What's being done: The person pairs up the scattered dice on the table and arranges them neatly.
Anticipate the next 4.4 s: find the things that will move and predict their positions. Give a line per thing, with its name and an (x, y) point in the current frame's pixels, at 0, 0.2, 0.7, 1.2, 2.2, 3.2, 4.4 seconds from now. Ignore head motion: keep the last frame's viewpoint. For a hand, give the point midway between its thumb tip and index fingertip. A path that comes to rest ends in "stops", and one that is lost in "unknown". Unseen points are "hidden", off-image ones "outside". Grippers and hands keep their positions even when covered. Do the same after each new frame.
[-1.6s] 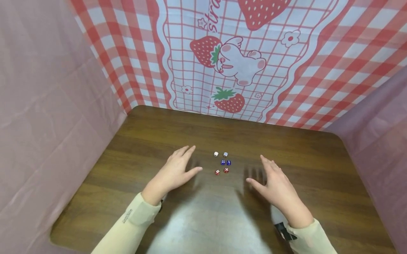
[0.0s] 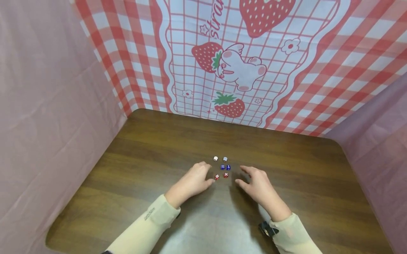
red die: (217, 177) (217, 177) (217, 177) (218, 177) hidden (215, 193) (214, 193)
left hand: (216, 173) (217, 175) (217, 179) (218, 178) (218, 178) (215, 190) (215, 191)
right hand: (242, 172) (242, 172) (241, 173) (242, 173) (241, 174) (232, 174) (228, 180)

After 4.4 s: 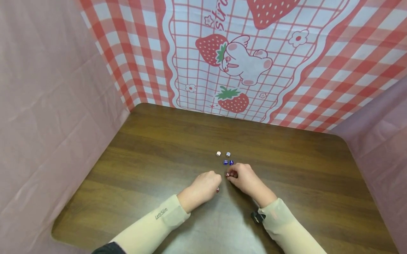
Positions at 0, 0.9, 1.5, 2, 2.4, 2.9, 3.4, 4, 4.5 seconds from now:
red die: (228, 175) (224, 188) stops
left hand: (218, 187) (218, 187) (218, 186) (218, 190) (215, 182) (219, 167) (219, 162) (222, 154) (222, 155)
right hand: (231, 176) (227, 189) (225, 191) stops

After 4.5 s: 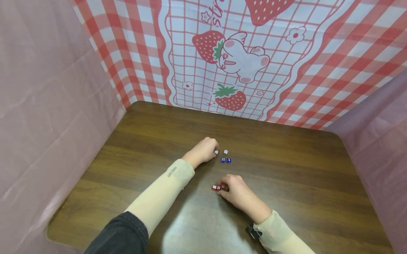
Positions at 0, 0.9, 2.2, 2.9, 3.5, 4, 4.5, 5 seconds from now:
white die: (216, 152) (214, 159) (214, 174) stops
left hand: (220, 153) (215, 159) (216, 173) stops
right hand: (222, 189) (222, 189) (222, 189) (228, 180) (237, 155) (230, 152) stops

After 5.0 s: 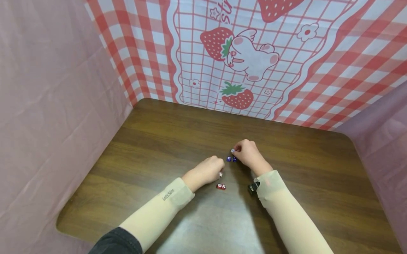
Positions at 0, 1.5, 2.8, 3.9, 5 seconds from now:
pale blue-white die: (233, 151) (242, 166) (225, 175) stops
left hand: (222, 173) (222, 174) (221, 173) (222, 174) (225, 162)
right hand: (237, 151) (247, 167) (231, 176) (227, 175) (228, 176)

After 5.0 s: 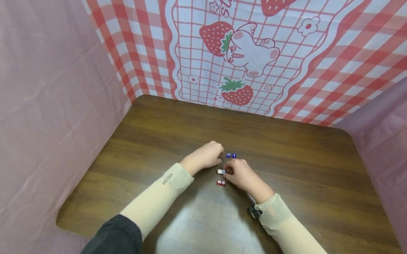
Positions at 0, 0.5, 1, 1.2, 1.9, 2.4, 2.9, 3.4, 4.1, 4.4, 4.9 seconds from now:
dark blue die: (228, 155) (228, 155) (229, 155) (230, 154) (230, 155) (227, 157) (224, 160) (221, 163) stops
right hand: (228, 173) (227, 173) (228, 173) (228, 173) (228, 173) (228, 174) (228, 174) (228, 174) (232, 168) (240, 156) (238, 156)

